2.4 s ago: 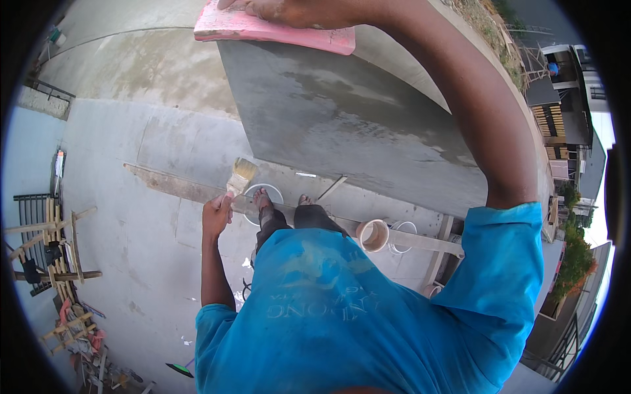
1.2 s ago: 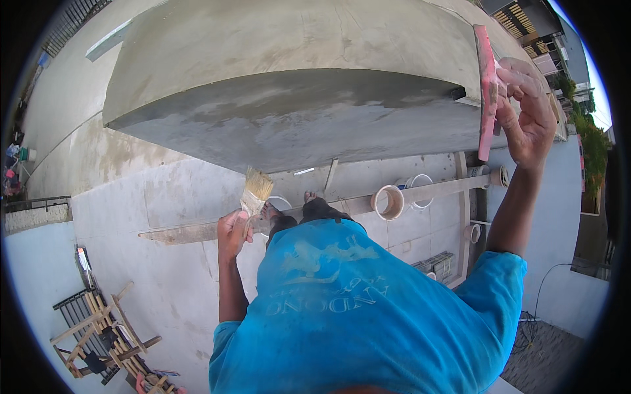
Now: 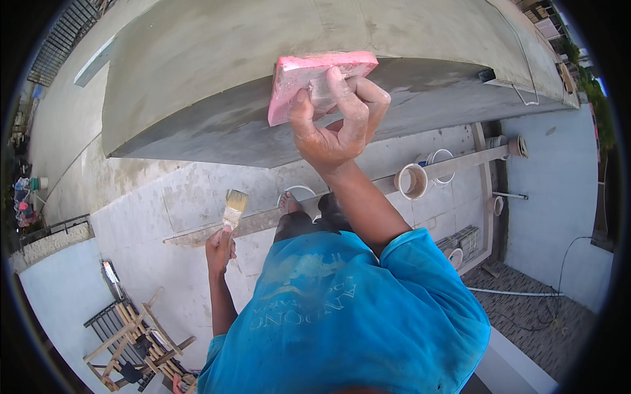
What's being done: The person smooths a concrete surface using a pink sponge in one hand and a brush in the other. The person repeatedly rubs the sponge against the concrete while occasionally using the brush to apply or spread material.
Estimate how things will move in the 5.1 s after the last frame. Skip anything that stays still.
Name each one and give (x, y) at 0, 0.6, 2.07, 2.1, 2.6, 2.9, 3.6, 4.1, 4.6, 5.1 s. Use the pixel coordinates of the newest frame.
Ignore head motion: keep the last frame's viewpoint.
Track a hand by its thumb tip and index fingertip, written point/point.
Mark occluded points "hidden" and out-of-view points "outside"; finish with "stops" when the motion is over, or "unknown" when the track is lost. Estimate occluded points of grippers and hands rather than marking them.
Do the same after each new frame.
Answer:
pink sponge float: (314, 84) (214, 142) (318, 89) (365, 81) (278, 91) (424, 81) (497, 54) (153, 115) (157, 107) (471, 40)
paintbrush with pale bristles: (233, 213) (234, 215) (220, 213) (220, 213) (228, 210) (222, 218) (232, 216) (233, 196) (241, 197) (247, 190)
left hand: (225, 226)/(235, 235) (228, 228)/(238, 237) (215, 224)/(223, 232) (215, 224)/(222, 233) (221, 222)/(230, 231) (218, 228)/(227, 236) (227, 226)/(237, 235) (227, 209)/(236, 217) (233, 208)/(242, 217) (238, 200)/(242, 210)
right hand: (297, 98)/(311, 84) (211, 152)/(193, 154) (329, 100)/(339, 85) (351, 94)/(366, 79) (265, 103)/(270, 90) (426, 79)/(445, 70) (505, 54)/(500, 35) (146, 131)/(138, 130) (148, 129)/(132, 125) (468, 27)/(463, 20)

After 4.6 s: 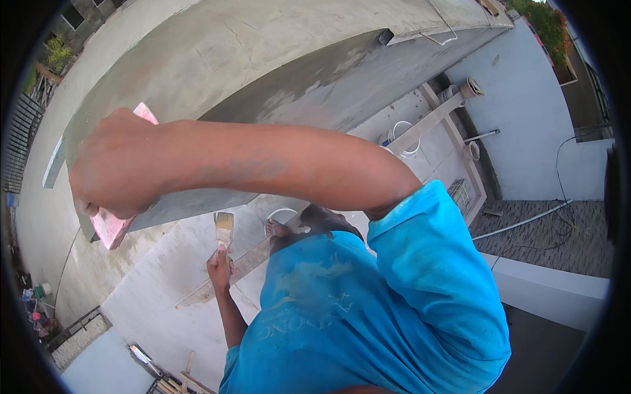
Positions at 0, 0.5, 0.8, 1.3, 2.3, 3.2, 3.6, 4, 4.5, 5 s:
pink sponge float: (122, 177) (359, 14) (191, 89) (524, 68) (463, 159) (507, 34) (501, 19) (495, 13) (502, 20) (520, 23)
paintbrush with pale bristles: (224, 234) (226, 227) (255, 194) (317, 140) (309, 119) (384, 97) (359, 110) (358, 116) (356, 118) (371, 99)
steel plastering trowel: hidden hidden hidden hidden hidden (498, 12) (498, 12) (498, 9) (498, 6) (512, 5)
left hand: (220, 246)/(231, 252) (222, 238)/(229, 246) (255, 208)/(250, 212) (305, 149)/(301, 145) (306, 124)/(309, 114) (383, 102)/(376, 94) (353, 113)/(349, 105) (348, 120)/(344, 108) (345, 123)/(340, 110) (366, 105)/(365, 99)
right hand: (121, 196)/(109, 197) (351, 4)/outside (190, 96)/(162, 82) (533, 74)/(527, 64) (472, 162)/(466, 157) (515, 35)/(512, 28) (510, 21)/(507, 16) (503, 16)/(499, 12) (509, 23)/(508, 18) (528, 27)/(525, 19)

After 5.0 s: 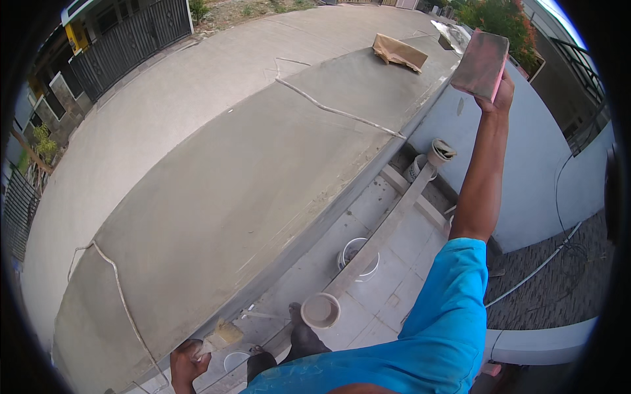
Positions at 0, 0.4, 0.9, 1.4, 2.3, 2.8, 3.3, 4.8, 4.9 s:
pink sponge float: (480, 65) (433, 147) (76, 367) (135, 343) (195, 306) (214, 281) (228, 273) (222, 364) outside
paintbrush with pale bristles: (215, 341) (235, 341) (188, 378) (177, 377) (172, 376) stops
steel plastering trowel: (451, 37) (60, 333) hidden hidden (118, 344) (136, 323) (140, 318) stops
left hand: (206, 353)/(201, 350) (219, 357)/(214, 347) (183, 388)/(178, 384) (171, 386)/(165, 383) stops
right hand: (497, 65)/(487, 50) (492, 61)/outside unknown

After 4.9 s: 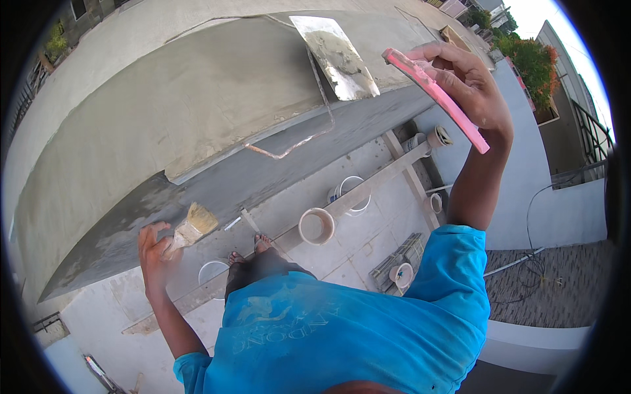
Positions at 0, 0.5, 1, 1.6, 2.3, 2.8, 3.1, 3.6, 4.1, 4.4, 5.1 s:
pink sponge float: (437, 97) (311, 260) (137, 231) (127, 239) (147, 204) (145, 223) (145, 290) (79, 253) (77, 246) (159, 195) (70, 257)
paintbrush with pale bristles: (188, 231) (193, 237) (170, 280) (170, 289) (164, 289) (149, 289) (140, 289) (137, 295) (132, 296) (130, 306) (119, 325)
left hand: (175, 250)/(170, 245) (178, 255)/(173, 248) (163, 293)/(159, 288) (165, 303)/(159, 298) (160, 302)/(156, 297) (150, 304)/(144, 305) (142, 307)/(139, 304) (139, 310)/(139, 309) (134, 310)/(136, 311) (136, 318)/(138, 321) (124, 337)/(128, 331)
right hand: (425, 72)/(407, 58) (326, 262)/(337, 206) (141, 237)/(143, 228) (131, 243)/(119, 234) (150, 202)/(155, 182) (149, 232)/(145, 219) (154, 295)/(145, 272) (88, 260)/(76, 264) (87, 254)/(76, 257) (156, 193)/(160, 183) (76, 263)/(68, 263)

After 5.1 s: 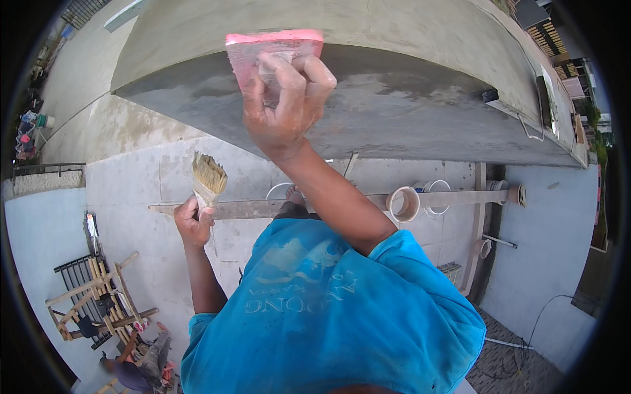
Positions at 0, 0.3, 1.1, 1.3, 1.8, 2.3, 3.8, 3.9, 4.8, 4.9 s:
pink sponge float: (274, 59) (247, 68) (424, 43) (385, 44) (342, 33) (300, 31) (185, 118) (184, 113) (166, 90) (174, 80)
paintbrush with pale bristles: (206, 189) (195, 190) (285, 188) (290, 184) (278, 184) (273, 188) (268, 187) (264, 189) (228, 183) (222, 178)
left hand: (208, 205)/(209, 201) (197, 206)/(203, 197) (277, 208)/(270, 205) (282, 206)/(270, 208) (272, 206)/(262, 214) (269, 210)/(264, 213) (272, 207)/(273, 213) (268, 209)/(271, 217) (228, 203)/(241, 202) (223, 199)/(236, 198)
right hand: (264, 74)/(272, 59) (236, 83)/(215, 72) (446, 38)/(428, 17) (397, 35)/(374, 20) (351, 11)/(321, 2) (308, 14)/(281, 6) (213, 130)/(177, 128) (198, 135)/(165, 137) (163, 124)/(155, 121) (174, 103)/(162, 101)

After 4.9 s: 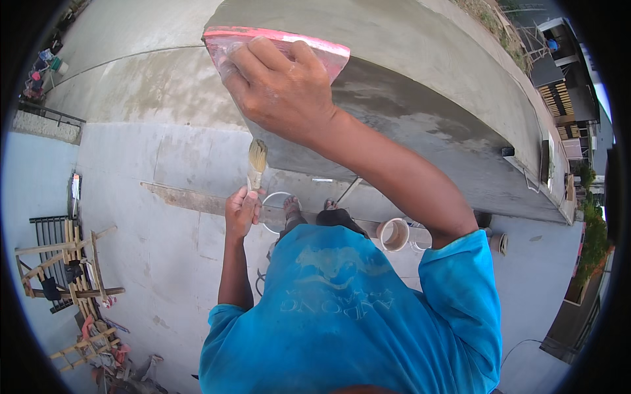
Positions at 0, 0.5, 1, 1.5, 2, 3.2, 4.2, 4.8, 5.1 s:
pink sponge float: (274, 57) (303, 55) (267, 82) (414, 96) (373, 93) (342, 86) (478, 104) (483, 114) (308, 47)
paintbrush with pale bristles: (255, 170) (238, 170) (227, 184) (226, 162) (207, 158) (247, 161) (317, 189) (275, 187) (300, 170)
left hand: (253, 191)/(263, 193) (237, 189)/(249, 190) (228, 201)/(240, 200) (225, 179)/(235, 181) (208, 170)/(218, 172) (244, 178)/(246, 181) (306, 204)/(296, 204) (266, 202)/(266, 208) (288, 184)/(280, 189)
right hand: (264, 79)/(253, 72) (293, 72)/(269, 62) (254, 101)/(240, 90) (405, 110)/(411, 99) (359, 102)/(366, 88) (326, 94)/(323, 76) (501, 106)/(500, 87) (486, 115)/(480, 100) (314, 30)/(300, 22)

